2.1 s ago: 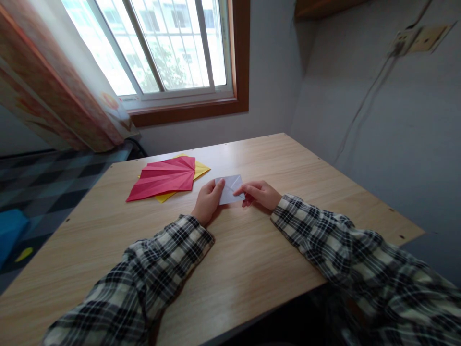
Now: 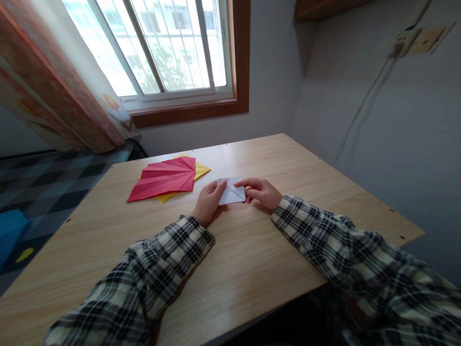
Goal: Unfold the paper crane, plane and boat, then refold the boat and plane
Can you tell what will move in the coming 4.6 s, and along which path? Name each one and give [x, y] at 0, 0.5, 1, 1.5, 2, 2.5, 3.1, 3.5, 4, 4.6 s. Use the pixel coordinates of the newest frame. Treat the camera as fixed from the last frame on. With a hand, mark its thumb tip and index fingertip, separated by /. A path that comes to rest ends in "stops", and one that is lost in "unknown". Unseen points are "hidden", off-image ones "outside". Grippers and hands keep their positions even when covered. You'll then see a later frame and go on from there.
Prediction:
white origami paper boat: [231, 190] [231, 192] [233, 195] [236, 197] [237, 199] [239, 199] [240, 199] [240, 200] [240, 198] [238, 187]
left hand: [229, 180]/[230, 189] [231, 182]/[232, 190] [234, 184]/[234, 192] [235, 186]/[234, 196] [227, 180]/[233, 197] [242, 195]/[241, 193] [239, 190]/[237, 197] [238, 189]/[238, 198] [239, 190]/[238, 196] [230, 183]/[232, 189]
right hand: [244, 192]/[233, 187] [242, 196]/[234, 191] [239, 194]/[237, 192] [239, 189]/[242, 194] [239, 189]/[242, 192] [240, 187]/[244, 184] [240, 187]/[239, 188] [238, 196]/[237, 190] [238, 195]/[236, 187] [244, 180]/[239, 177]

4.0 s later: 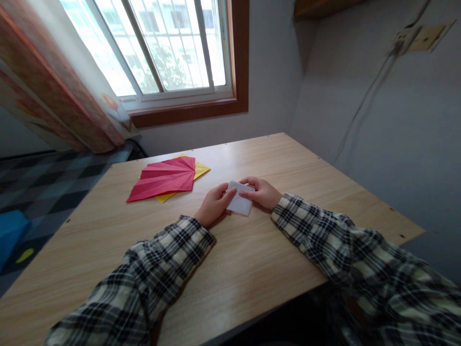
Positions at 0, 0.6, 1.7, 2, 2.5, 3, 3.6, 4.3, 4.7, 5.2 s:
white origami paper boat: [240, 198] [238, 187] [239, 185] [238, 188] stops
left hand: [239, 190]/[238, 195] [230, 183]/[232, 189] [233, 193]/[235, 176] [232, 193]/[236, 179] [232, 188]/[233, 188] [236, 189]/[230, 183] [233, 191]/[231, 183] [232, 189]/[235, 187] [229, 189]/[236, 187] [229, 190]/[230, 176]
right hand: [238, 194]/[236, 187] [243, 180]/[239, 177] [249, 180]/[242, 174] [248, 182]/[240, 177] [245, 175]/[243, 184] [242, 183]/[246, 190] [242, 184]/[242, 187] [247, 185]/[239, 183] stops

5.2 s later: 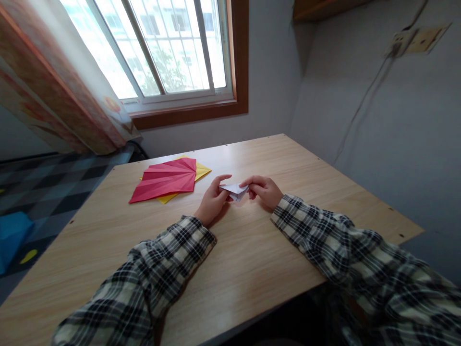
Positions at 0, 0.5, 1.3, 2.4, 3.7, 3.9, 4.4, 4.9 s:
white origami paper boat: [236, 190] [235, 192] [237, 193] [235, 189] [234, 192] [235, 191] [235, 184] [230, 177]
left hand: [230, 190]/[231, 177] [231, 192]/[233, 179] [237, 191]/[235, 178] [234, 185]/[233, 192] [220, 176]/[232, 197] [225, 178]/[233, 200] [240, 191]/[236, 198] [228, 182]/[228, 189]
right hand: [249, 187]/[240, 187] [248, 193]/[237, 193] [251, 189]/[240, 192] [242, 184]/[245, 187] [243, 184]/[248, 194] [244, 182]/[250, 193] [246, 178]/[251, 190] [243, 183]/[246, 193]

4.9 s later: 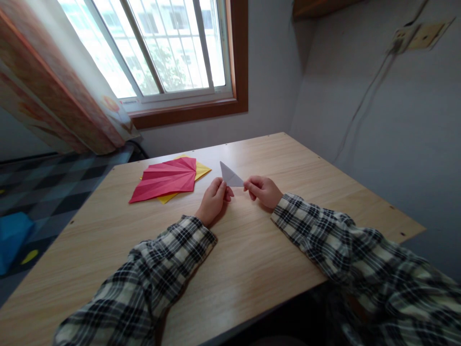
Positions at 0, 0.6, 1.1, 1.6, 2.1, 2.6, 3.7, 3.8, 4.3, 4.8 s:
white origami paper boat: [230, 177] [234, 177] [240, 182] [240, 183] [241, 184] [240, 187] [241, 193] stops
left hand: [228, 181]/[229, 188] [228, 179]/[229, 191] [232, 182]/[231, 195] stops
right hand: [243, 182]/[246, 192] [242, 187]/[249, 198] [245, 179]/[247, 191] [245, 184]/[242, 181] [246, 187]/[243, 180] [243, 185]/[244, 183] [244, 187]/[238, 180] [242, 189]/[237, 181] [239, 195]/[239, 196] [238, 194]/[239, 195]

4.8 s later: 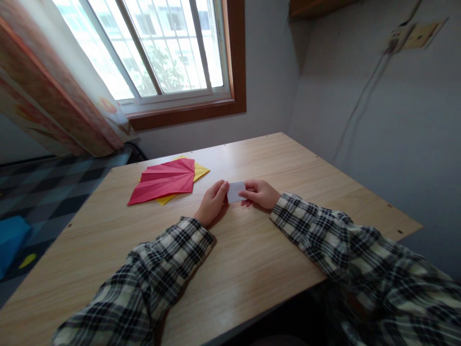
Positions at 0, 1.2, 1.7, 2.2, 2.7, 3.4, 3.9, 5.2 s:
white origami paper boat: [236, 192] [234, 184] [235, 183] [244, 194] [246, 204] [244, 205] [242, 204] [236, 186]
left hand: [230, 184]/[228, 195] [233, 185]/[232, 194] [233, 185]/[232, 199] [242, 196]/[237, 208] [243, 197]/[236, 206] [241, 194]/[234, 204] [238, 193]/[231, 202] [219, 178]/[219, 184]
right hand: [237, 194]/[237, 195] [237, 191]/[245, 198] [238, 190]/[246, 197] [241, 184]/[243, 189] [239, 192]/[242, 198] [237, 193]/[244, 198] [237, 191]/[244, 196] [249, 171]/[253, 176]

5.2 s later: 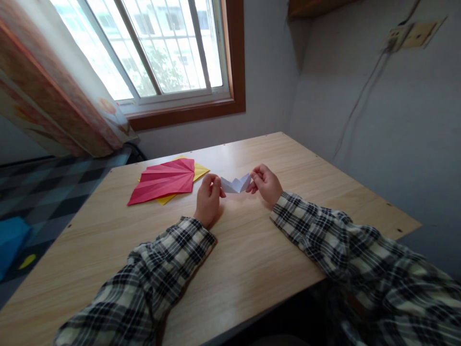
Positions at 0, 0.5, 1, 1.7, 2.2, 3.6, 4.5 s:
left hand: [219, 178]/[219, 184] [214, 175]/[215, 181] [215, 176]/[215, 180] [234, 184]/[233, 181] [229, 182]/[230, 180] [233, 182]/[232, 198] [226, 181]/[222, 174]
right hand: [249, 171]/[253, 175] [255, 166]/[258, 171] [256, 171]/[257, 172] [250, 172]/[253, 174] [238, 187]/[244, 181] [242, 181]/[242, 193] [241, 185]/[243, 194]

